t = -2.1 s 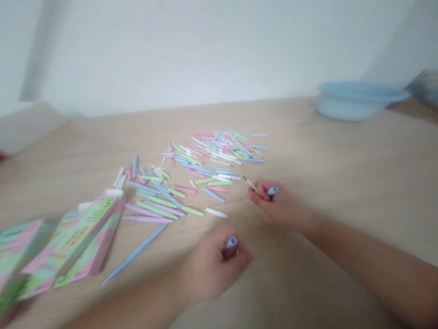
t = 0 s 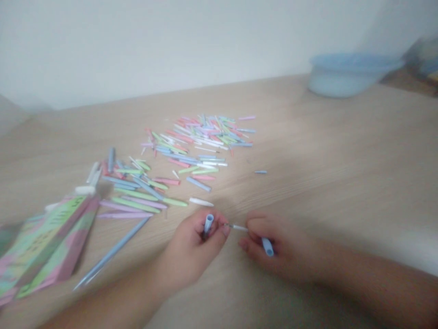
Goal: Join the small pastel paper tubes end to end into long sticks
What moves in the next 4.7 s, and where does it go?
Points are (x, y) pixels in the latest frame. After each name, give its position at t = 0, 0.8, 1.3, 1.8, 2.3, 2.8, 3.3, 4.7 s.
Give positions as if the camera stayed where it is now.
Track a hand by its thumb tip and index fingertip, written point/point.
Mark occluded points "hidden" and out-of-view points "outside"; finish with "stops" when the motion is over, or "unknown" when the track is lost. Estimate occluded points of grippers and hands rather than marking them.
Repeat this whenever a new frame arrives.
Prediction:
blue pen upper barrel with clip: (208, 224) (208, 229) (212, 232) (213, 231) (212, 229) (213, 230) (215, 232) (219, 238)
blue tapered pen lower barrel: (268, 247) (260, 250) (268, 264) (281, 327) (273, 263) (274, 253) (271, 253) (278, 271)
white pen ink refill: (240, 228) (236, 236) (244, 245) (250, 277) (261, 247) (261, 243) (256, 240) (247, 245)
left hand: (227, 225)/(223, 232) (228, 233)/(222, 242) (231, 236)/(227, 245) (231, 234)/(227, 242) (230, 233)/(225, 241) (230, 234)/(226, 239) (234, 236)/(232, 241) (237, 247)/(238, 239)
right hand: (242, 245)/(264, 253) (240, 249)/(255, 254) (252, 262)/(260, 266) (270, 312)/(282, 315) (286, 252)/(273, 257) (279, 253)/(279, 257) (273, 256)/(274, 256) (275, 259)/(269, 272)

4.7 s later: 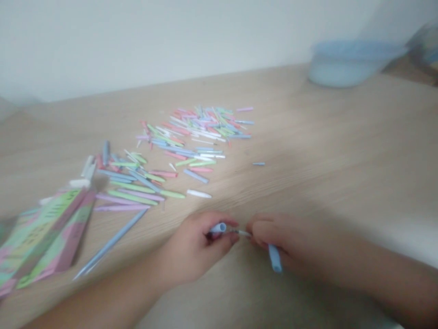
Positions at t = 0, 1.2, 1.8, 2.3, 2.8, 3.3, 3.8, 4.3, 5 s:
blue pen upper barrel with clip: (217, 228) (221, 232) (193, 215) (226, 260) (234, 258) (239, 265) (214, 236) (218, 233) (219, 232)
blue tapered pen lower barrel: (274, 258) hidden (261, 230) (276, 251) (286, 259) (282, 264) (279, 222) (280, 215) (283, 218)
white pen ink refill: (244, 234) (249, 242) (181, 191) (240, 225) (263, 241) (263, 244) (242, 233) (246, 230) (246, 226)
left hand: (235, 236)/(236, 229) (234, 236)/(236, 240) (178, 196)/(198, 233) (222, 231)/(228, 278) (234, 233)/(232, 282) (235, 244)/(235, 288) (234, 243)/(215, 259) (231, 234)/(215, 247) (231, 232)/(214, 247)

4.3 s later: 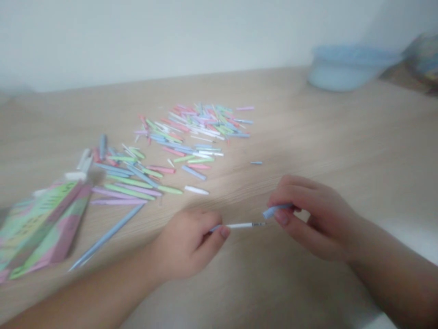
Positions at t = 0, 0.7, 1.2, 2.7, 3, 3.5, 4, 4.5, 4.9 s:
blue pen upper barrel with clip: (215, 228) (215, 227) (220, 229) (227, 228) (220, 226) (218, 225) (218, 224) (213, 220) (215, 214)
blue tapered pen lower barrel: (276, 211) (278, 215) (256, 226) (246, 230) (322, 230) hidden hidden hidden hidden
white pen ink refill: (242, 226) (243, 222) (235, 227) hidden (245, 225) (248, 226) (247, 225) (241, 219) (236, 209)
left hand: (228, 230)/(212, 242) (228, 227)/(211, 242) (231, 231)/(216, 241) (228, 231)/(237, 225) (227, 229)/(233, 230) (226, 226)/(231, 231) (227, 226)/(224, 236) (225, 223)/(227, 227) (221, 215)/(221, 216)
right hand: (275, 217)/(275, 219) (279, 221)/(275, 220) (259, 231)/(252, 232) (242, 237)/(235, 236) (240, 239)/(233, 230) (244, 241)/(238, 233) (243, 231)/(228, 233) (238, 229)/(227, 221) (250, 228)/(251, 214)

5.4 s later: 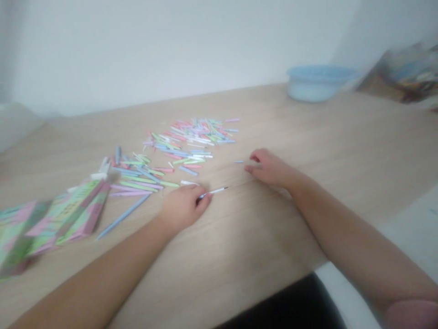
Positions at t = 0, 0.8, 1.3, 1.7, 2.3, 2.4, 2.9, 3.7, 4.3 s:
blue pen upper barrel with clip: (203, 196) (189, 188) (192, 190) (194, 192) stops
white pen ink refill: (218, 191) (203, 183) (207, 185) (209, 185) stops
left hand: (210, 195)/(201, 202) (196, 187)/(187, 193) (199, 188)/(190, 195) (201, 189)/(194, 196) stops
right hand: (246, 169)/(249, 164) (235, 177)/(232, 174) (227, 178)/(228, 181) (212, 152)/(213, 156) (197, 160)/(193, 164) (196, 159)/(195, 164) (190, 165)/(185, 165) (190, 162)/(194, 165) (190, 163)/(186, 167)

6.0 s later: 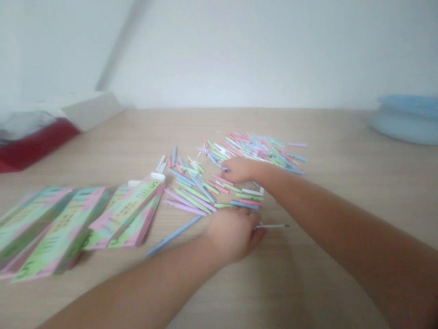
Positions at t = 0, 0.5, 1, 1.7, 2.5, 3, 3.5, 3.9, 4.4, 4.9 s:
blue pen upper barrel with clip: (257, 228) (257, 227) (257, 227) (255, 227) (251, 226) (247, 225) (248, 226) (249, 225) hidden hidden
blue tapered pen lower barrel: (226, 170) (225, 171) (226, 172) (254, 183) (304, 202) (321, 219) (313, 199) (307, 212) (302, 232) (304, 228)
right hand: (221, 178)/(223, 173) (222, 179)/(223, 174) (223, 180)/(225, 175) (227, 175)/(229, 176) (297, 200)/(304, 214) (318, 224)/(328, 232) (302, 199)/(302, 206) (298, 218)/(303, 224) (297, 236)/(298, 240) (297, 231)/(297, 233)

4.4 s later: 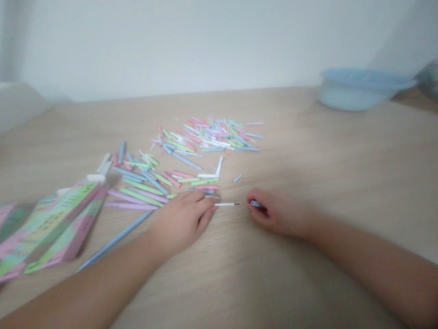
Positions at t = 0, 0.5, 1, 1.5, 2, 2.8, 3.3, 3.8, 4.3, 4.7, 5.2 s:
white pen ink refill: (227, 205) (226, 204) (226, 204) (226, 204) (226, 205) (229, 211) (229, 210) (229, 211) (235, 206) (240, 203) (240, 205)
blue tapered pen lower barrel: (256, 204) (257, 200) (258, 199) (259, 202) (258, 204) (254, 216) (256, 212) (252, 211) (256, 206) (261, 200) (262, 203)
right hand: (252, 209)/(253, 211) (251, 204)/(252, 205) (251, 203)/(243, 204) (249, 205)/(242, 206) (251, 208)/(242, 207) (246, 215)/(233, 209) (248, 215)/(241, 215) (243, 215)/(233, 209) (246, 209)/(243, 214) (248, 204)/(247, 208) (249, 207)/(246, 210)

